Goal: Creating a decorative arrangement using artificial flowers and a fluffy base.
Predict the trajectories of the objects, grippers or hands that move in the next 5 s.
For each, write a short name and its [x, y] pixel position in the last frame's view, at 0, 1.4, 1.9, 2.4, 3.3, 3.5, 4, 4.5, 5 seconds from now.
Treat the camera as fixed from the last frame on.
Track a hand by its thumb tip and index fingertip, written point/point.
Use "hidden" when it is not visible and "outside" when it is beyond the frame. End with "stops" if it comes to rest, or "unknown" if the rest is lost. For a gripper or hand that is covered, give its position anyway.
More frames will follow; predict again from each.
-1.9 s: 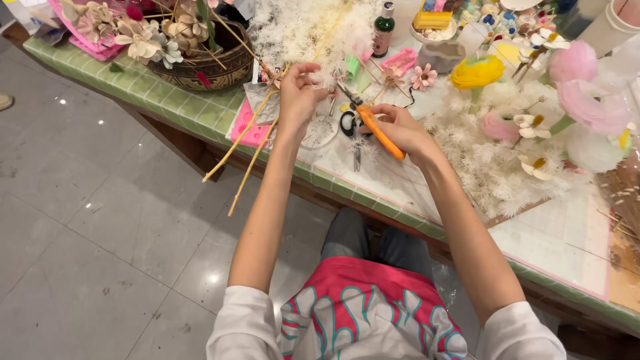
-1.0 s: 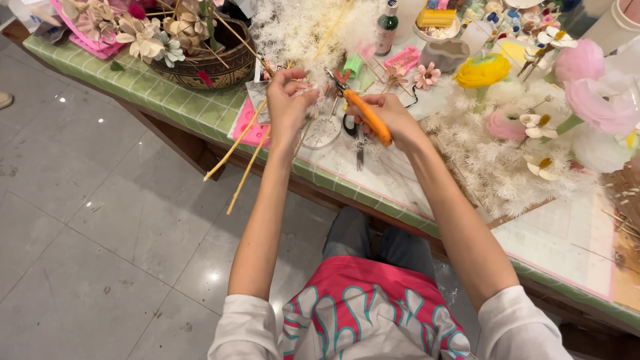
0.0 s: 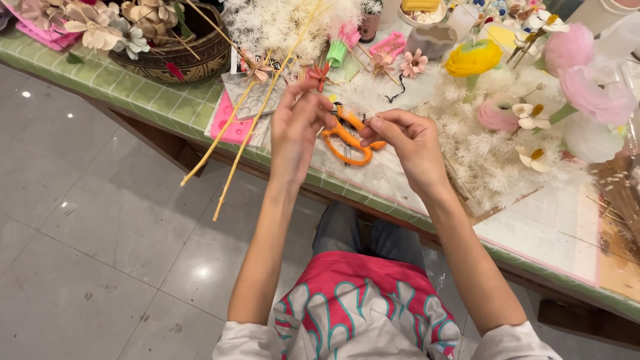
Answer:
small fluffy white sprig: [342, 106] [397, 117] [410, 117] [404, 119] [433, 116] [435, 121] stops
left hand: [310, 97]/[317, 84] [402, 125]/[402, 123] [404, 126]/[402, 125] [417, 130]/[416, 127] [432, 123]/[429, 121] [429, 130]/[433, 118] [435, 127]/[437, 113] [434, 126]/[433, 115] [439, 127]/[440, 115]
right hand: [376, 123]/[367, 124] [404, 140]/[396, 137] [404, 136]/[396, 133] [418, 152]/[415, 141] [631, 213]/[606, 208] outside/[618, 208] [607, 198]/[600, 185] [595, 196]/[599, 177] [584, 196]/[587, 175]

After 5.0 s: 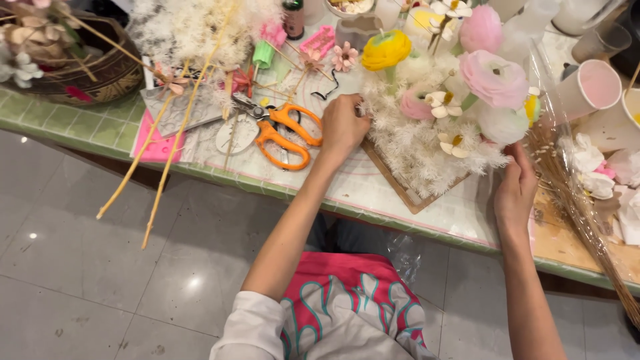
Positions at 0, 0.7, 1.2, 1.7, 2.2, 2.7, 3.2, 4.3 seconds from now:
wooden board with fluffy flower arrangement: [432, 118] [432, 118] [434, 117] [438, 125] [433, 128] [434, 120] [423, 132] [412, 114]
yellow artificial ranunculus: [386, 49] [386, 49] [390, 42] [395, 49] [395, 47] [386, 49] hidden [481, 31]
left hand: [368, 113]/[368, 100] [365, 109]/[363, 105] [354, 148]/[354, 138] [410, 196]/[402, 173] [385, 174]/[371, 159] [401, 203]/[370, 147] [339, 162]/[335, 94] [356, 165]/[340, 130]
right hand: [512, 161]/[515, 140] [512, 140]/[506, 127] [519, 134]/[508, 123] [523, 159]/[523, 137] [513, 176]/[519, 148] [513, 165]/[525, 136] [452, 244]/[495, 203] [487, 157]/[512, 115]

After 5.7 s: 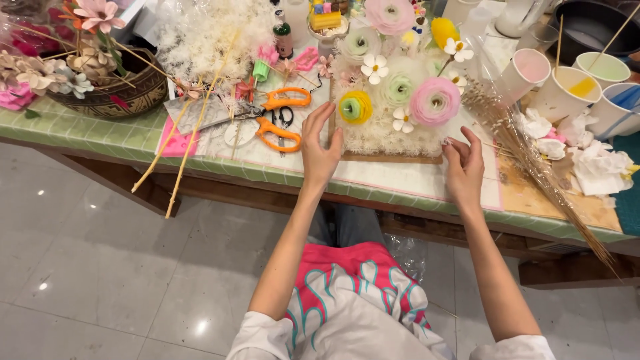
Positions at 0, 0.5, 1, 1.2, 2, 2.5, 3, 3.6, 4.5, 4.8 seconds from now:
left hand: [339, 130]/[333, 106] [342, 132]/[343, 112] [338, 128]/[337, 107] [337, 128]/[334, 109] [339, 121]/[337, 101] [338, 125]/[328, 97] [344, 127]/[334, 104] [330, 128]/[331, 106] [355, 117]/[353, 92] [354, 118]/[355, 93]
right hand: [449, 148]/[462, 129] [444, 147]/[455, 127] [445, 147]/[454, 128] [444, 147]/[453, 128] [443, 147]/[450, 130] [445, 146]/[450, 132] [377, 148]/[374, 122] [377, 117]/[371, 98] [372, 125]/[366, 103] [370, 124]/[364, 102]

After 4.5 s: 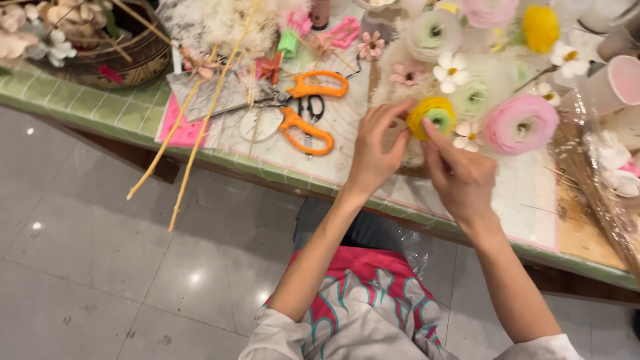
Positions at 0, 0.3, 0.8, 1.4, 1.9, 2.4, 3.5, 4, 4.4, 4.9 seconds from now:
yellow artificial ranunculus: [540, 28] [540, 28] [540, 28] [540, 28] [540, 28] [540, 28] outside outside outside outside
left hand: [408, 132]/[413, 102] [407, 133]/[416, 105] [408, 135]/[414, 103] [403, 129]/[403, 99] [430, 96]/[392, 53] [407, 38]/[388, 6] [410, 65]/[399, 37] [410, 63]/[398, 38] [413, 63]/[399, 38] [417, 64]/[401, 38]
right hand: [428, 144]/[428, 118] [427, 143]/[427, 119] [445, 174]/[447, 159] [564, 155]/[574, 132] [497, 169]/[505, 147] outside outside outside outside outside

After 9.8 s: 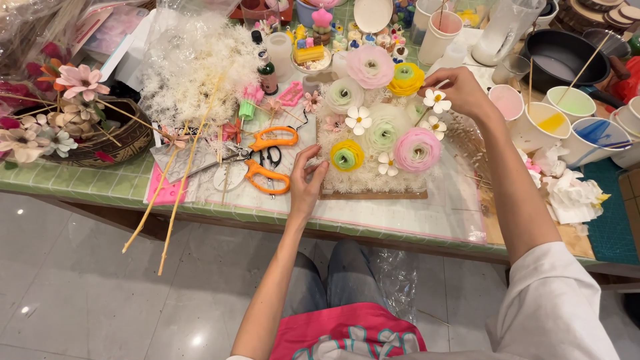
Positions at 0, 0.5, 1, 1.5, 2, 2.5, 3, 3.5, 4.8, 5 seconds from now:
pale pink flower on a thin stem: [273, 106] [273, 106] [273, 106] [273, 106] [273, 106] [273, 106] [273, 106] [273, 106] [416, 97] [432, 62]
left hand: [326, 163]/[320, 146] [326, 164]/[320, 147] [324, 164]/[318, 147] [322, 167]/[316, 149] [321, 167]/[315, 150] [319, 168]/[313, 151] [319, 168]/[313, 151] [245, 139]/[245, 134] [408, 123]/[420, 113] [407, 106]/[415, 96]
right hand: [423, 96]/[422, 88] [421, 100]/[419, 93] [434, 93]/[427, 80] [428, 93]/[422, 91] [429, 56]/[405, 70] [415, 64]/[402, 73] [433, 53]/[400, 74] [528, 81]/[494, 84] [401, 138]/[406, 125] [414, 139]/[421, 120]

